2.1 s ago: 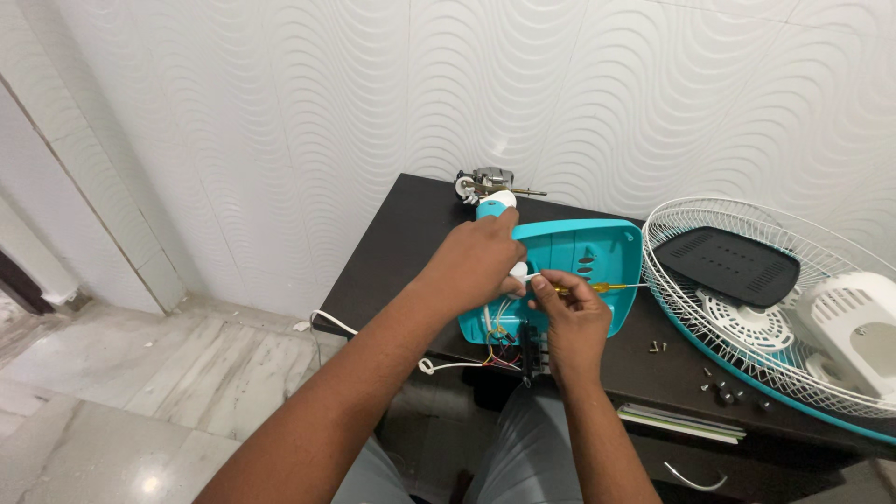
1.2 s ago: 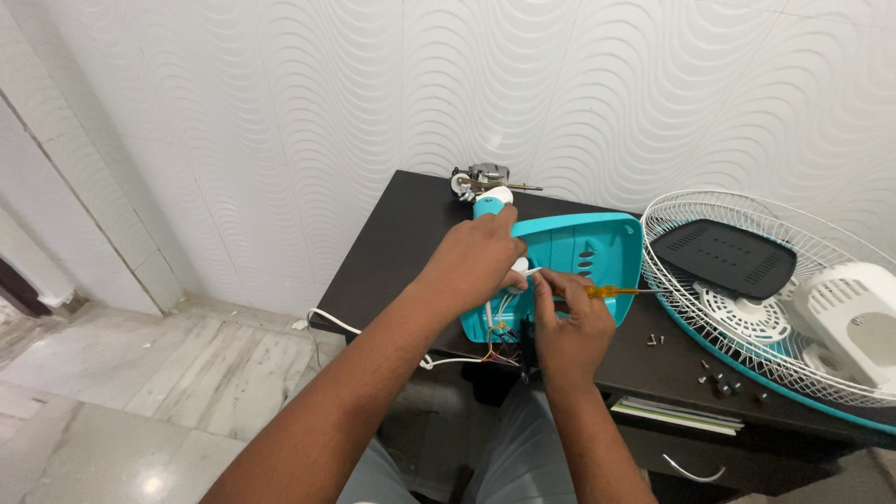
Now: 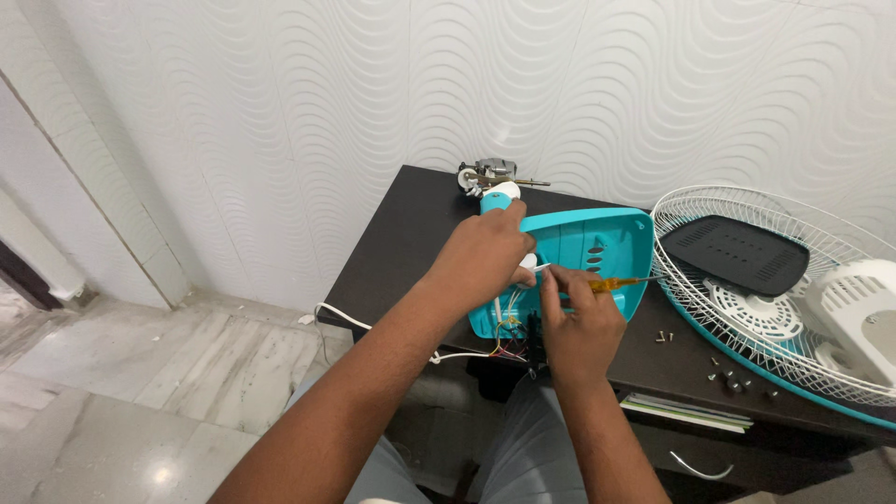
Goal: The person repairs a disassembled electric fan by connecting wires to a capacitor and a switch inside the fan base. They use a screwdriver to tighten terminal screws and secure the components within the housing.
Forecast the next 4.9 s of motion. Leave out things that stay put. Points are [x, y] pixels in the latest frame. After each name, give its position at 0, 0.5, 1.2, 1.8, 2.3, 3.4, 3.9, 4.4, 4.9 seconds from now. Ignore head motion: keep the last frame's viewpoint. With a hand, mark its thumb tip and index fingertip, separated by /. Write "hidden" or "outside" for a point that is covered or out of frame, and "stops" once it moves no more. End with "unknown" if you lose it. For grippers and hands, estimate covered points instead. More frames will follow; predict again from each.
yellow-handled screwdriver: [605, 284] [606, 271] [594, 262] [596, 255] [574, 297] stops
right hand: [544, 273]/[553, 271] [547, 268]/[557, 274] [541, 276]/[550, 277] [545, 267]/[556, 274] [566, 310]/[599, 290] [575, 326]/[579, 298] [573, 327]/[577, 298] [568, 310]/[582, 303] [576, 309]/[585, 324]

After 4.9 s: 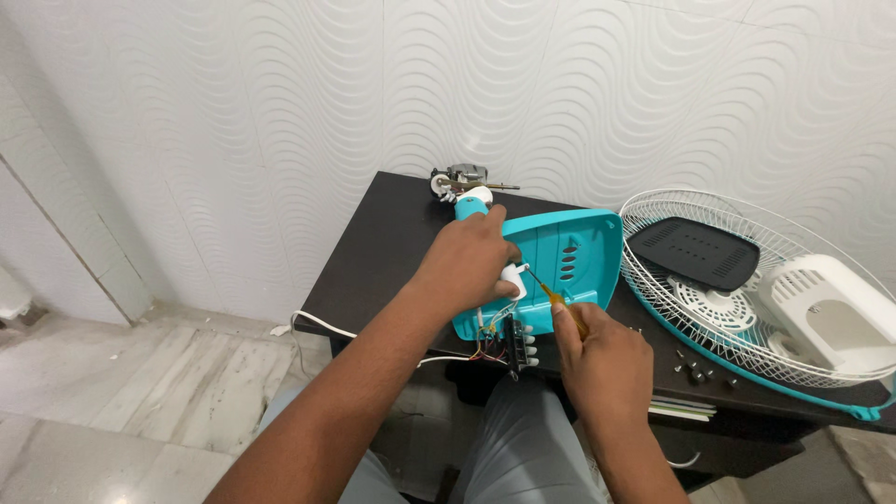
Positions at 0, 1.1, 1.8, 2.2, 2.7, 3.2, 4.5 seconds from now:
left hand: [512, 299]/[513, 262] [505, 289]/[505, 259] [511, 292]/[506, 259] [523, 283]/[529, 239] [562, 232]/[539, 233] [557, 235]/[530, 239] [559, 234]/[531, 232]
right hand: [558, 309]/[567, 323] [562, 305]/[564, 317] [566, 300]/[561, 307] [554, 315]/[567, 300] [552, 316]/[559, 296] [552, 305]/[557, 304] [554, 305]/[536, 306]

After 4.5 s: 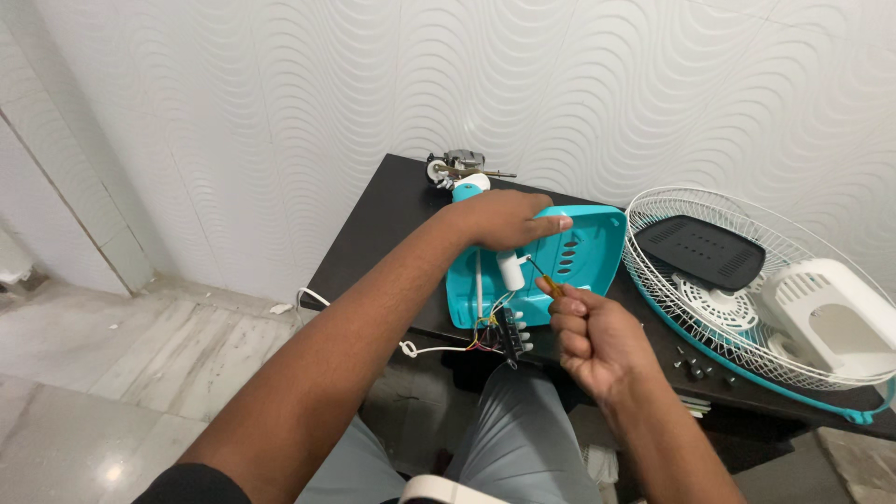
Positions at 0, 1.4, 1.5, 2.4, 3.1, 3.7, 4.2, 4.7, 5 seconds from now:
yellow-handled screwdriver: [552, 287] [537, 275] [538, 275] [539, 276] [538, 272] [543, 284] [542, 274] [551, 279] [545, 273]
right hand: [559, 295]/[540, 296] [548, 326]/[548, 283] [549, 319]/[552, 285] [544, 307]/[549, 289] [544, 310]/[550, 296] [551, 288]/[542, 295] [547, 296]/[553, 283] [556, 286]/[562, 272] [547, 291]/[552, 277]

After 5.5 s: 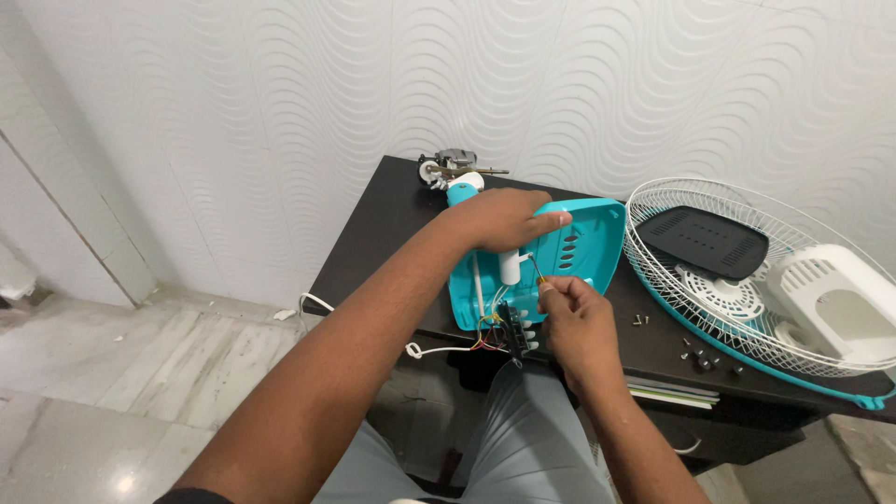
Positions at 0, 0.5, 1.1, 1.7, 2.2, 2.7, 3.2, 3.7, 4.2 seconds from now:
teal fan base with neck and motor: [536, 263] [539, 257] [524, 238] [517, 253] [520, 252] [525, 252] [520, 258] [518, 252] [514, 261]
yellow-handled screwdriver: [540, 280] [542, 331] [588, 312] [582, 250] [582, 244] [639, 264] hidden hidden hidden
white cylindrical capacitor: [510, 266] [512, 262] [498, 249] [494, 265] [494, 266] [495, 266] [490, 269] [494, 260] [483, 266]
black push-button switch block: [515, 332] [515, 322] [567, 284] [558, 227] [557, 226] [556, 225] [547, 238] [543, 226] [546, 236]
white knotted power cord: [413, 350] [413, 350] [429, 321] [433, 321] [437, 324] [439, 322] [430, 327] [419, 322] [419, 325]
left hand: [566, 220]/[537, 221] [563, 216]/[534, 226] [509, 195]/[510, 197] [490, 222]/[494, 213] [483, 224]/[490, 217] [483, 224]/[491, 215] [482, 221]/[489, 211] [518, 225]/[523, 145] [527, 235]/[531, 207]
right hand: [545, 287]/[536, 289] [511, 337]/[532, 327] [565, 305]/[577, 287] [561, 256]/[570, 227] [567, 249]/[576, 234] [571, 248]/[656, 239] [565, 266]/[575, 268] [552, 258]/[568, 259] [556, 266]/[564, 271]

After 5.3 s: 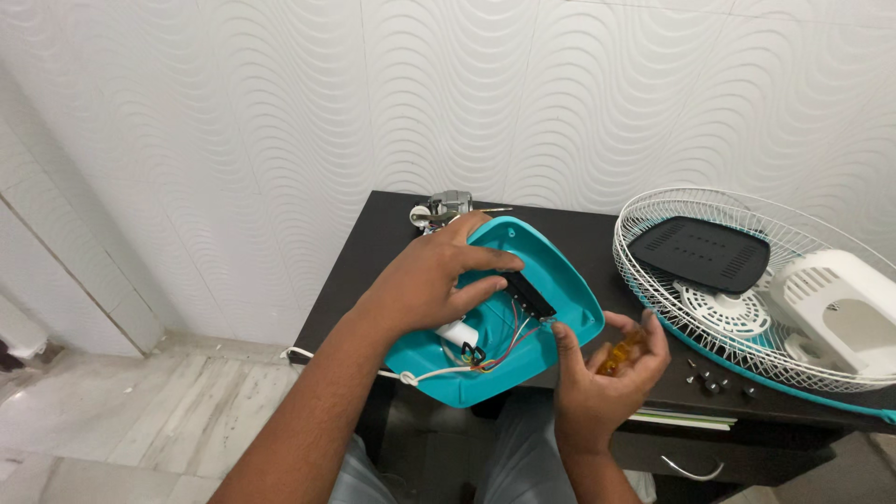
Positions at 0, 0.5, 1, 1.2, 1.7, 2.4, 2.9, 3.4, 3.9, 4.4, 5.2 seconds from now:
teal fan base with neck and motor: [494, 312] [495, 322] [494, 322] [494, 323] [499, 323] [486, 328] [487, 299] [485, 285] stops
yellow-handled screwdriver: [619, 353] [552, 335] [551, 330] [555, 331] [570, 334] [557, 344] [615, 325] [576, 341] [581, 350] stops
white cylindrical capacitor: [458, 333] [457, 342] [457, 340] [459, 342] [465, 341] [449, 344] [455, 319] [455, 305] stops
black push-button switch block: [526, 294] [521, 299] [522, 302] [522, 297] [530, 299] [522, 311] [525, 276] [521, 262] stops
white knotted power cord: [407, 378] [405, 388] [404, 383] [404, 383] [407, 381] [399, 390] [406, 366] stops
small metal screw: hidden hidden hidden hidden hidden hidden hidden hidden hidden [701, 389] [636, 336]
left hand: [501, 292]/[520, 267] [505, 297]/[520, 274] [504, 297]/[518, 275] [505, 300]/[522, 272] [522, 305]/[493, 204] [507, 310]/[509, 261] [511, 274]/[508, 228] [505, 261]/[494, 222] [508, 258]/[493, 201] [508, 258]/[494, 206] [502, 260]/[493, 217]
right hand: [558, 327]/[644, 313] [512, 326]/[534, 305] [515, 318]/[536, 300] [516, 317]/[538, 298] [524, 316]/[571, 301] [511, 327]/[549, 307] [615, 342]/[612, 330] [567, 347]/[583, 329] [665, 396]/[673, 393] [708, 405]/[725, 395] [638, 348]/[642, 339]

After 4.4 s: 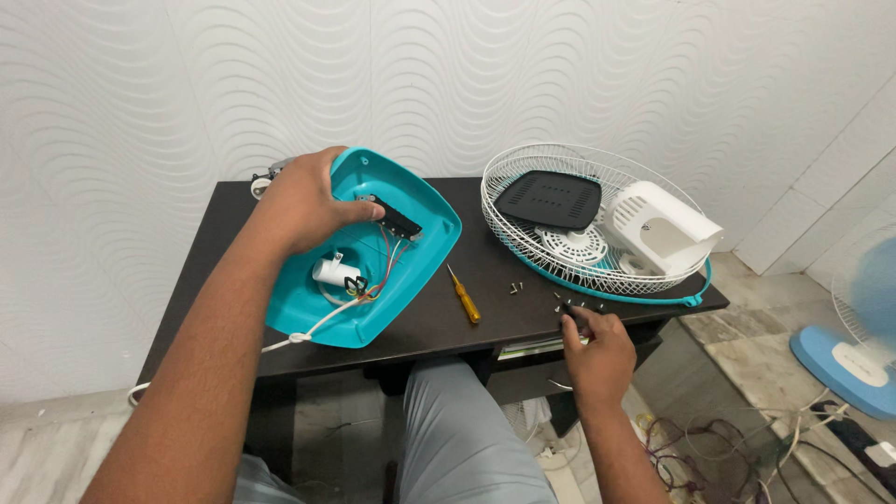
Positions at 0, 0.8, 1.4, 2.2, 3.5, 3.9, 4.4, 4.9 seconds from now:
small metal screw: [559, 308] [503, 274] [412, 245] stops
right hand: [565, 319]/[576, 308] [506, 283]/[508, 275] [414, 250]/[423, 245] [414, 249]/[419, 242] [408, 245]/[421, 245] [409, 251]/[426, 238] [414, 249]/[420, 244] [416, 249]/[419, 240]

